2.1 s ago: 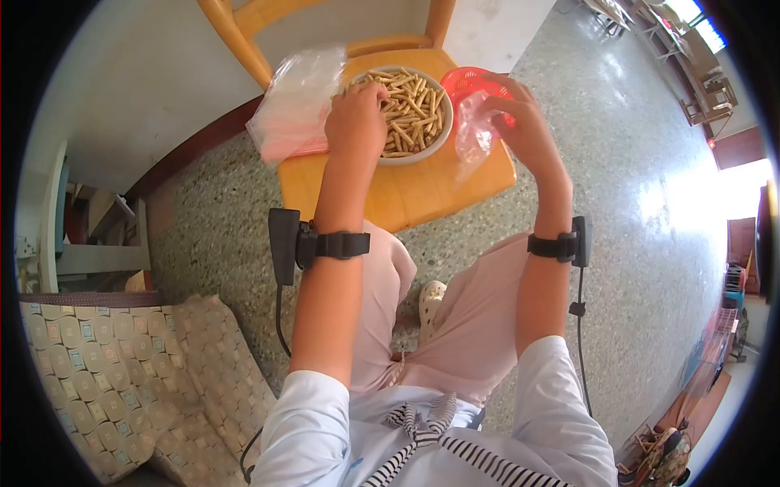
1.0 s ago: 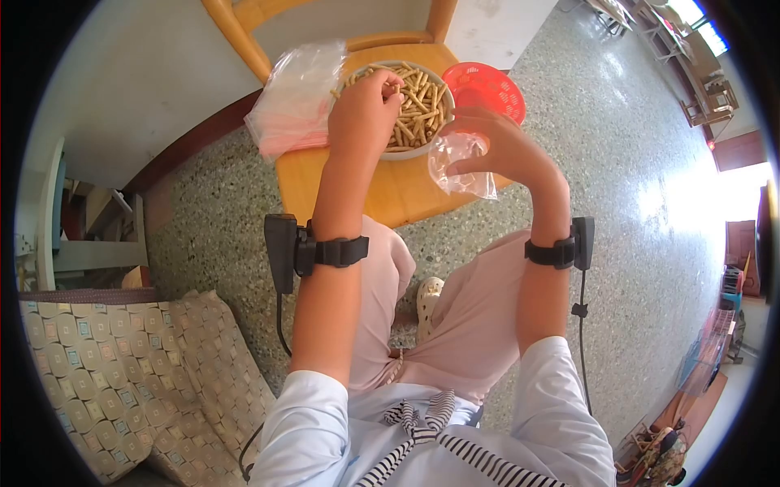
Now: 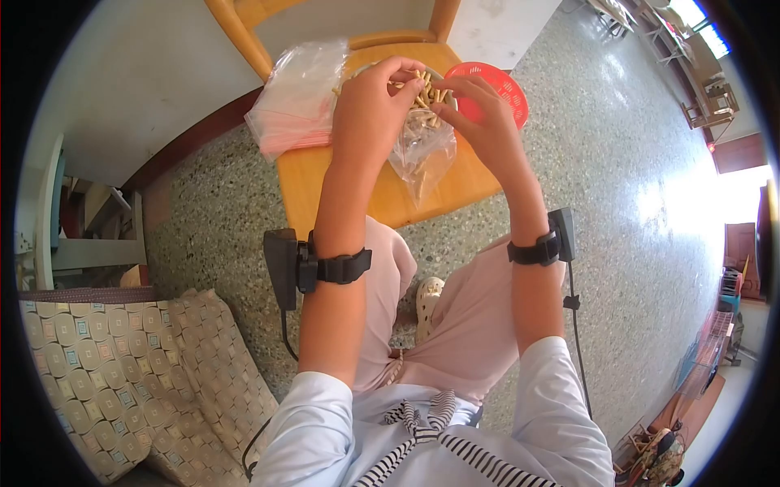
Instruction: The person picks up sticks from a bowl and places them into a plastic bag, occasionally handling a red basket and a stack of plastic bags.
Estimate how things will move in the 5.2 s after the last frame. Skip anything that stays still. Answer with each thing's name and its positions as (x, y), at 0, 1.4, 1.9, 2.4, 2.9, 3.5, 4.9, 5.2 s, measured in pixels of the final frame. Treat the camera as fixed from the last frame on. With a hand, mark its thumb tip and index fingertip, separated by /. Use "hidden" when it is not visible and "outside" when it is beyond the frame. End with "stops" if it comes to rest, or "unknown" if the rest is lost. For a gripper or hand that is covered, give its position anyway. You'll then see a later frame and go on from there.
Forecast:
small tan stick: (423, 80) (440, 73) (436, 102) (423, 172) hidden hidden hidden hidden
left hand: (420, 85)/(416, 75) (428, 81)/(424, 66) (423, 98)/(416, 82) (427, 126)/(420, 117) (381, 110)/(383, 96) (386, 110)/(389, 101) (422, 84)/(418, 76) (394, 92)/(393, 80)
right hand: (436, 109)/(439, 90) (456, 88)/(464, 80) (443, 124)/(446, 96) (443, 142)/(442, 131) (442, 128)/(439, 111) (430, 109)/(423, 94) (457, 86)/(460, 69) (443, 93)/(448, 76)

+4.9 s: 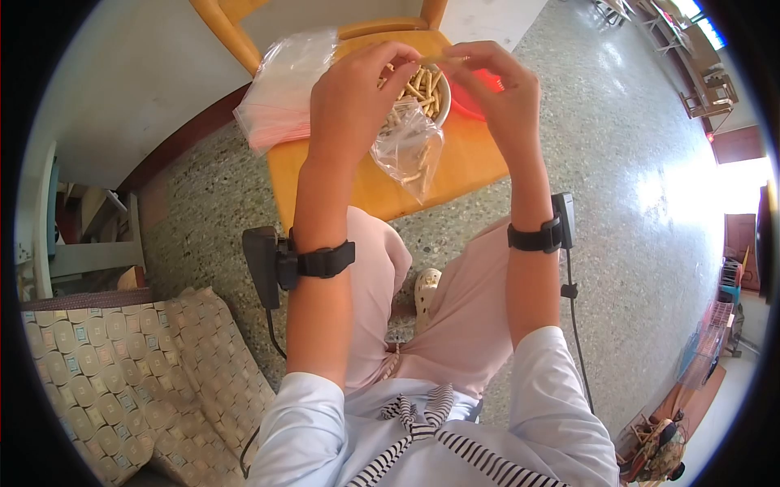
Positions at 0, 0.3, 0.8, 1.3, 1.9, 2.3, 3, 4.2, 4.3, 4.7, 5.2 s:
small tan stick: hidden hidden hidden hidden (389, 77) (425, 68) (455, 83) (453, 57) (438, 52) (400, 110) hidden
left hand: (411, 69)/(407, 61) (382, 79)/(381, 67) (381, 148)/(375, 111) (385, 124)/(373, 96) (387, 85)/(385, 72) (422, 81)/(416, 71) (446, 86)/(446, 67) (424, 66)/(414, 57) (418, 53)/(412, 48) (401, 95)/(393, 94) (394, 103)/(387, 81)
right hand: (448, 69)/(451, 52) (434, 77)/(439, 60) (449, 126)/(452, 116) (441, 114)/(445, 103) (468, 122)/(471, 105) (454, 86)/(456, 75) (432, 83)/(424, 40) (456, 70)/(453, 50) (447, 76)/(447, 51) (421, 132)/(412, 106) (429, 122)/(426, 109)

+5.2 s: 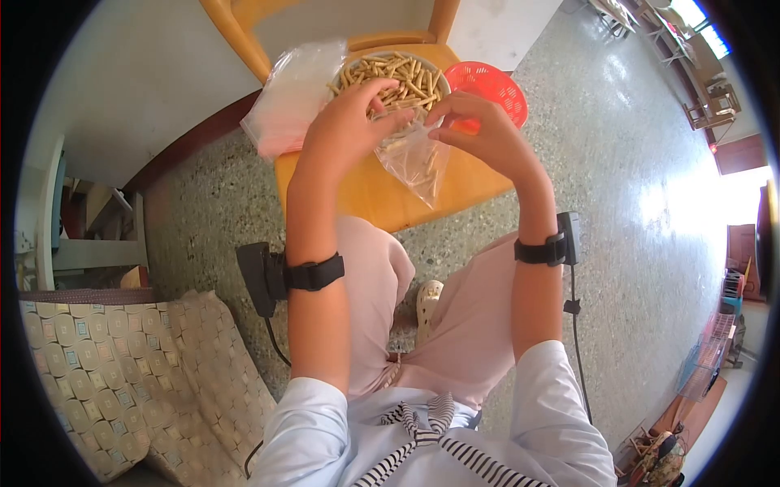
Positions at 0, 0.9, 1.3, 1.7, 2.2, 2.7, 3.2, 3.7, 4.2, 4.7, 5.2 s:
clear plastic zip bag: (413, 157) (422, 137) (422, 137) (414, 139) (394, 150) stops
small tan stick: hidden hidden hidden hidden hidden hidden hidden hidden (402, 63) (416, 74) (442, 73)
left hand: (402, 118)/(395, 96) (422, 84)/(417, 68) (389, 113)/(389, 96) (418, 130)/(408, 121) (403, 111)/(402, 107) (383, 77)/(379, 68) (376, 104)/(383, 90) (380, 103)/(384, 98) (401, 66)/(395, 60) (413, 76)/(407, 67) (427, 83)/(417, 74)
right hand: (435, 137)/(432, 124) (486, 80)/(471, 79) (449, 136)/(451, 96) (437, 138)/(435, 97) (429, 156)/(422, 88) (444, 104)/(442, 80) (438, 114)/(430, 93) (431, 107)/(432, 100) (432, 90)/(434, 77) (413, 96)/(411, 71) (448, 83)/(452, 73)

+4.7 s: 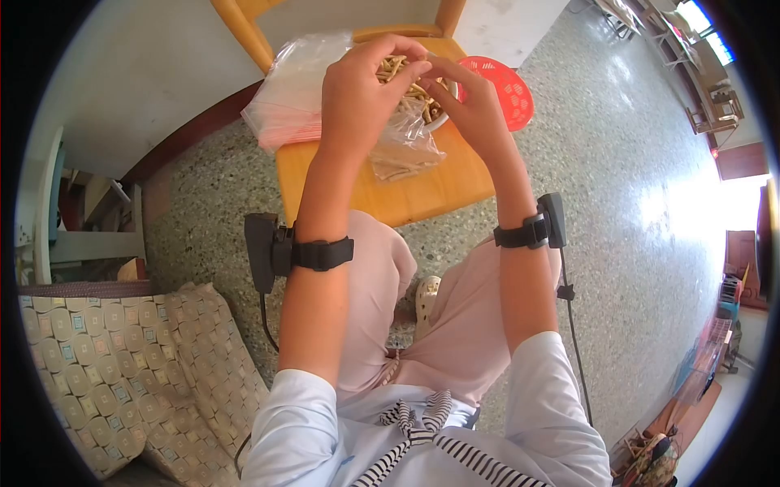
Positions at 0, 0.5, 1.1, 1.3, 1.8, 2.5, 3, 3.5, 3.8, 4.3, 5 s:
clear plastic zip bag: (406, 144) (406, 144) (406, 144) (406, 144) (401, 146) (394, 185) stops
small tan stick: (425, 66) (452, 65) (417, 56) (399, 83) (413, 106) hidden hidden hidden hidden hidden hidden
small tan stick: hidden hidden hidden hidden hidden hidden hidden hidden (457, 77) (438, 57) (411, 43)
left hand: (422, 67)/(416, 58) (437, 75)/(426, 66) (402, 51)/(401, 41) (394, 70)/(393, 62) (403, 106)/(400, 97) (376, 74)/(382, 64) (373, 104)/(382, 84) (425, 89)/(425, 63) (453, 92)/(451, 71) (434, 65)/(429, 54) (400, 47)/(396, 44)
right hand: (421, 88)/(419, 63) (458, 76)/(462, 66) (423, 97)/(428, 65) (413, 126)/(410, 96) (426, 114)/(424, 104) (436, 99)/(433, 81) (430, 103)/(427, 89) (429, 87)/(427, 78) (455, 86)/(460, 71) (453, 85)/(455, 71) (407, 156)/(414, 135)

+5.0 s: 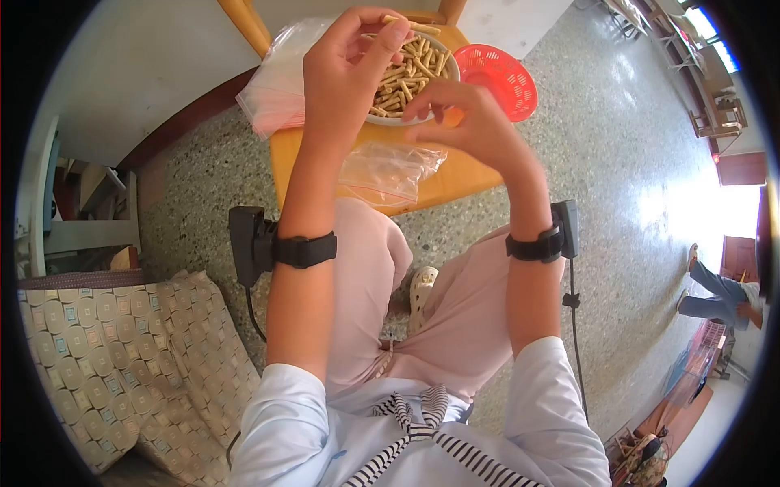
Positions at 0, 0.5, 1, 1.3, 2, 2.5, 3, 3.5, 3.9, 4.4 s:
clear plastic zip bag: (390, 173) (390, 173) (390, 173) (390, 173) (380, 172) (399, 127) (406, 131) (413, 123) (398, 118) (397, 127)
small tan stick: (413, 26) (420, 33) (450, 52) (430, 45) (399, 29) (403, 53) (412, 73) hidden hidden hidden
left hand: (400, 29)/(397, 26) (406, 34)/(407, 29) (443, 65)/(440, 55) (421, 55)/(421, 39) (386, 30)/(379, 25) (379, 31)/(375, 30) (420, 65)/(419, 55) (425, 89)/(417, 76) (422, 67)/(403, 59) (409, 91)/(395, 83)
right hand: (405, 143)/(413, 122) (406, 92)/(414, 74) (449, 68)/(456, 44) (445, 64)/(448, 50) (404, 153)/(407, 140) (423, 100)/(419, 94) (435, 90)/(434, 85) (448, 74)/(446, 66) (424, 102)/(412, 87) (437, 86)/(434, 78)

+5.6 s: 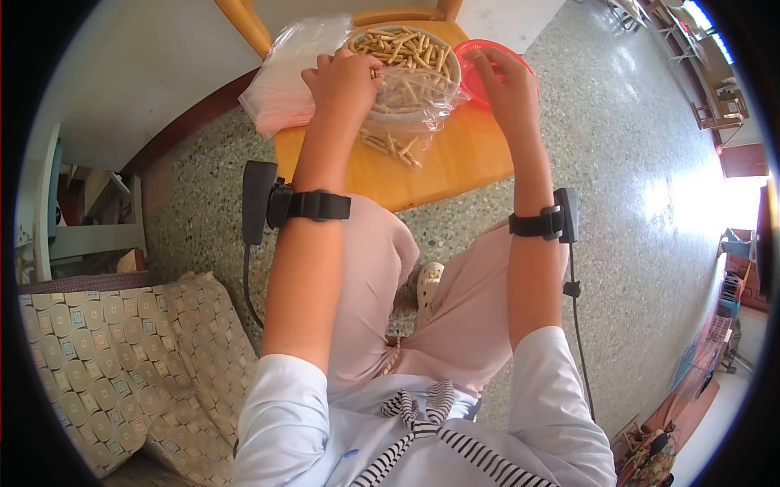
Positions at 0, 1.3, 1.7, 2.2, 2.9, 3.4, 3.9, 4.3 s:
small tan stick: hidden (434, 51) (439, 53) (449, 37) (445, 49) (429, 51) (439, 78) hidden
left hand: (373, 82)/(375, 72) (436, 59)/(433, 44) (435, 64)/(430, 44) (430, 52)/(432, 33) (443, 61)/(447, 44) (424, 55)/(413, 44) (439, 80)/(426, 67) (423, 61)/(420, 58)
right hand: (472, 56)/(467, 56) (437, 64)/(435, 45) (435, 65)/(435, 44) (454, 52)/(464, 42) (435, 69)/(444, 63) (449, 82)/(461, 57) (441, 105)/(446, 83) (438, 105)/(447, 89)

